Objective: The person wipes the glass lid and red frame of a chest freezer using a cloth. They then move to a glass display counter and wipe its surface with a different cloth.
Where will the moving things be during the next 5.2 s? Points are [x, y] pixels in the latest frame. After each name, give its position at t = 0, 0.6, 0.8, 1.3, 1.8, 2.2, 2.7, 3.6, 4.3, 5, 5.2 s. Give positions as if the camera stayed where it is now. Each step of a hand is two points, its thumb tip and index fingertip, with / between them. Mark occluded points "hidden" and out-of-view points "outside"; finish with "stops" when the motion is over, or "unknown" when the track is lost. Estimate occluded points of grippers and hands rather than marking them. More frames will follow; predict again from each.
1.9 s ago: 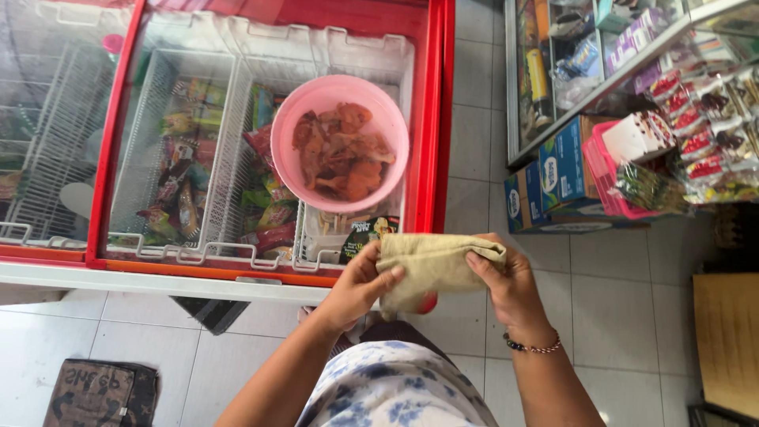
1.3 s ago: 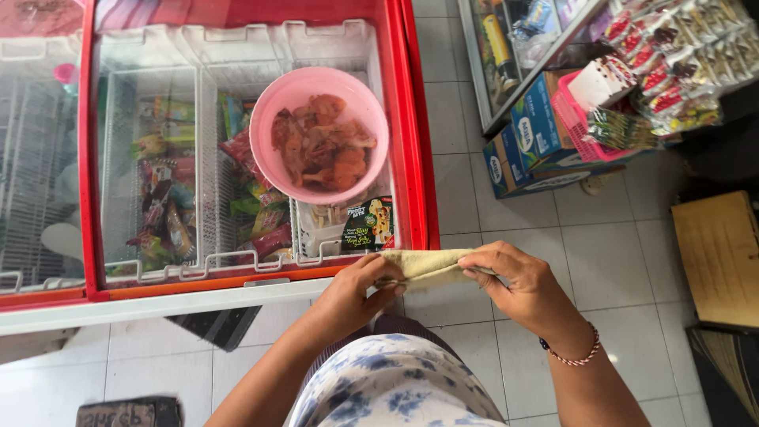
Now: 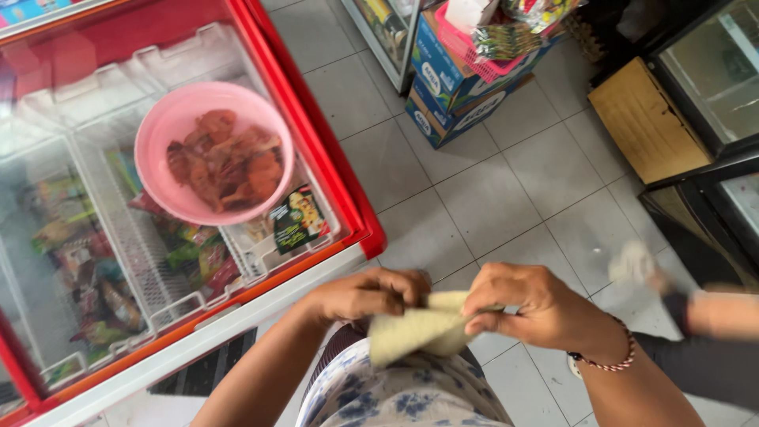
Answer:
beige cloth: [421, 329] [553, 237] [547, 221] [556, 69] [470, 93] [461, 56] [502, 3] outside outside outside outside
left hand: [400, 313]/[406, 315] [555, 222]/[569, 213] [570, 191]/[571, 173] [487, 129]/[506, 124] [437, 91]/[460, 85] [446, 47]/[465, 32] outside outside outside outside outside
right hand: [470, 329]/[470, 313] [572, 235]/[573, 190] [567, 214]/[577, 201] [554, 97]/[546, 87] [480, 65]/[469, 47] [473, 52]/[453, 32] outside outside outside outside outside

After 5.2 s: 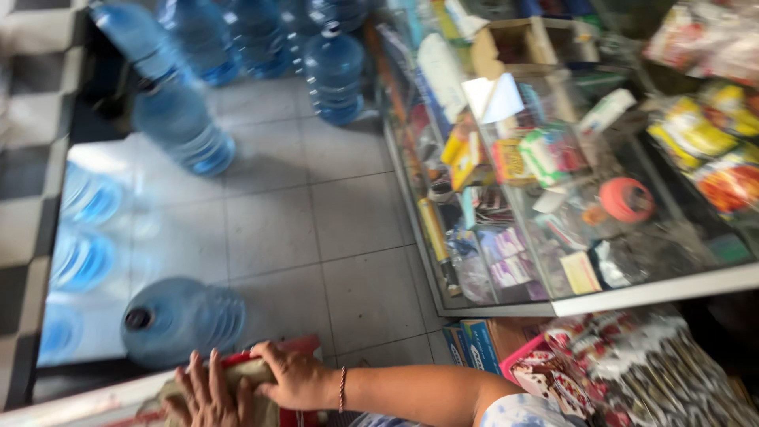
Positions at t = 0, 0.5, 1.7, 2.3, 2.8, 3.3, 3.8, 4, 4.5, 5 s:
beige cloth: [231, 389] hidden hidden [126, 333] stops
left hand: [245, 381]/[212, 356] [233, 362]/[214, 339] outside outside outside outside outside outside outside outside
right hand: [260, 391]/[255, 353] [328, 368]/[332, 371] outside outside outside outside outside outside outside outside

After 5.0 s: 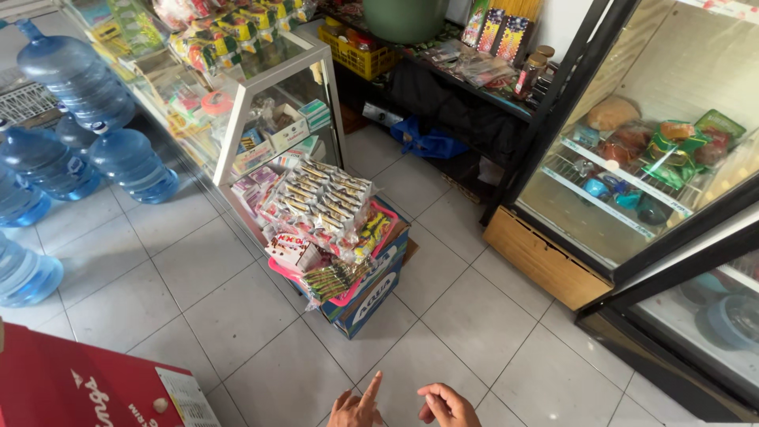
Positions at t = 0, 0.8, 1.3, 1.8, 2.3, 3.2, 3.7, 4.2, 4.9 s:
black-and-white checkered cloth: hidden hidden outside outside outside outside [69, 260] [167, 202] [130, 164]
left hand: [369, 406]/[376, 375] [311, 354]/[319, 330] [300, 318]/[298, 305] [149, 345]/[142, 333] outside outside [28, 246]/[35, 237] [139, 213]/[121, 159] [70, 137]/[80, 137]
right hand: [429, 397]/[420, 395] [371, 315]/[368, 310] [357, 212]/[353, 209] [198, 234]/[191, 231] outside [17, 246]/[27, 233] [116, 228]/[112, 218] [195, 153]/[194, 152] [201, 171]/[205, 161]

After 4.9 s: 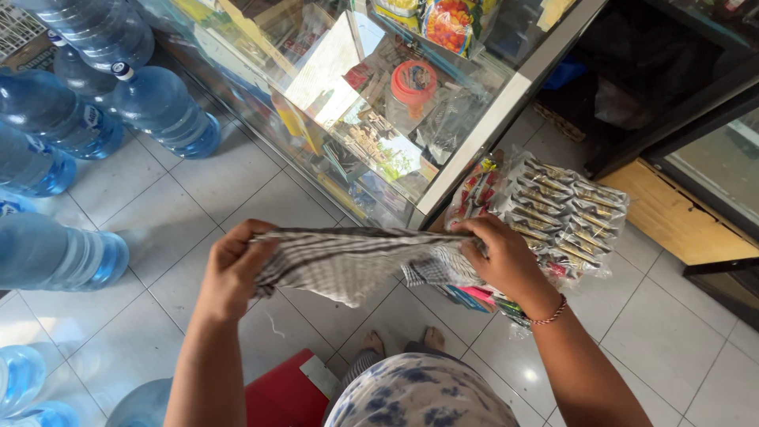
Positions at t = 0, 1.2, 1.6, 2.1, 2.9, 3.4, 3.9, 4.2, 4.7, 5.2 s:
black-and-white checkered cloth: [356, 259] [384, 299] [344, 314] [333, 289] [375, 266] [430, 263] [462, 285] [520, 251] [449, 300] [467, 299]
left hand: [269, 242]/[278, 236] [343, 294]/[339, 271] [344, 290]/[352, 267] [307, 279]/[321, 265] [353, 265]/[374, 250] [384, 251]/[402, 248] [399, 280]/[411, 274] [384, 260]/[404, 261] [423, 277]/[450, 274] [456, 262]/[453, 242]
right hand: [461, 254]/[460, 238] [397, 277]/[390, 266] [376, 308]/[371, 285] [324, 270]/[318, 277] [439, 219]/[427, 213] [502, 237]/[515, 222] [517, 246]/[521, 235] [512, 258]/[522, 248] [467, 274]/[462, 252] [492, 267]/[499, 259]

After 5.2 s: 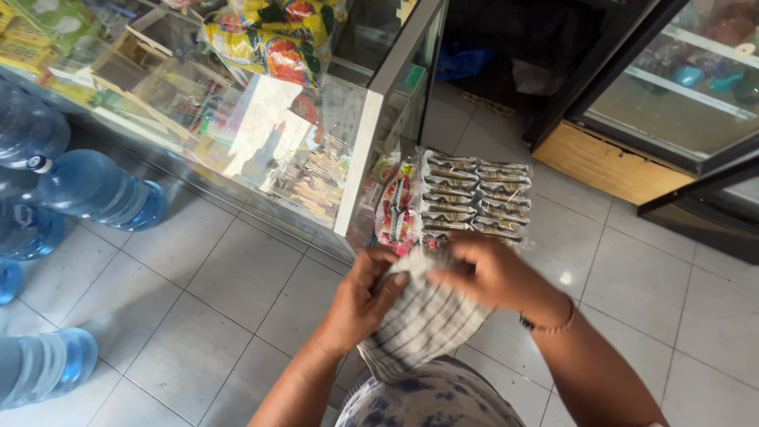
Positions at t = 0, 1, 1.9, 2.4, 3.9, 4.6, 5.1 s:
black-and-white checkered cloth: [421, 314] [404, 270] [313, 275] [301, 273] [372, 270] [359, 256] [345, 241]
red-and-white snack multipack: hidden outside outside outside [430, 200] stops
yellow snack multipack: [275, 36] [275, 36] [275, 36] [275, 36] [275, 36] outside [499, 156]
left hand: [402, 281]/[395, 262] [379, 270]/[393, 252] [274, 286]/[289, 271] [256, 280]/[271, 258] [334, 264]/[359, 254] [321, 250]/[342, 241] [305, 220]/[330, 209]
right hand: [432, 277]/[438, 266] [423, 239]/[417, 212] [234, 32]/outside outside [401, 153]/[403, 118] [414, 20]/outside [507, 269]/[518, 235]

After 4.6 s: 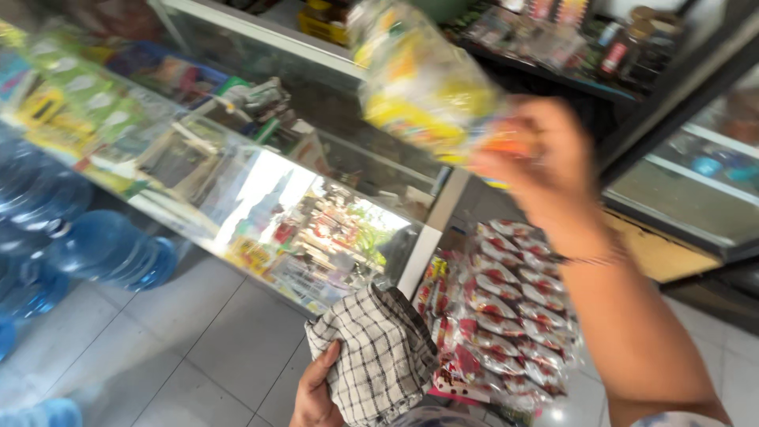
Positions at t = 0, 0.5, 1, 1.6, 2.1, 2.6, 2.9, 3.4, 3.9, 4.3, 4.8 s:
black-and-white checkered cloth: [374, 352] [362, 339] [426, 352] [554, 289] [486, 154] [464, 181] [440, 176] [447, 166] [466, 188] [470, 198] [457, 192]
yellow snack multipack: [429, 89] [546, 283] [551, 346] stops
left hand: [334, 347]/[354, 333] [323, 317]/[348, 301] [384, 343]/[400, 328] outside/[467, 378] [400, 417]/[437, 396] [373, 388]/[406, 378] [380, 382]/[403, 365] [369, 275]/[370, 235] [371, 249]/[371, 210] [370, 238]/[369, 204] [369, 234]/[366, 196]
right hand: [477, 159]/[504, 120] [549, 402]/[566, 373] outside/[570, 385] [576, 314]/[577, 261] [469, 184]/[459, 148] [446, 223]/[445, 170] [417, 220]/[413, 168] [418, 211]/[407, 166] [440, 232]/[424, 192] [445, 240]/[428, 200] [435, 235]/[419, 200]

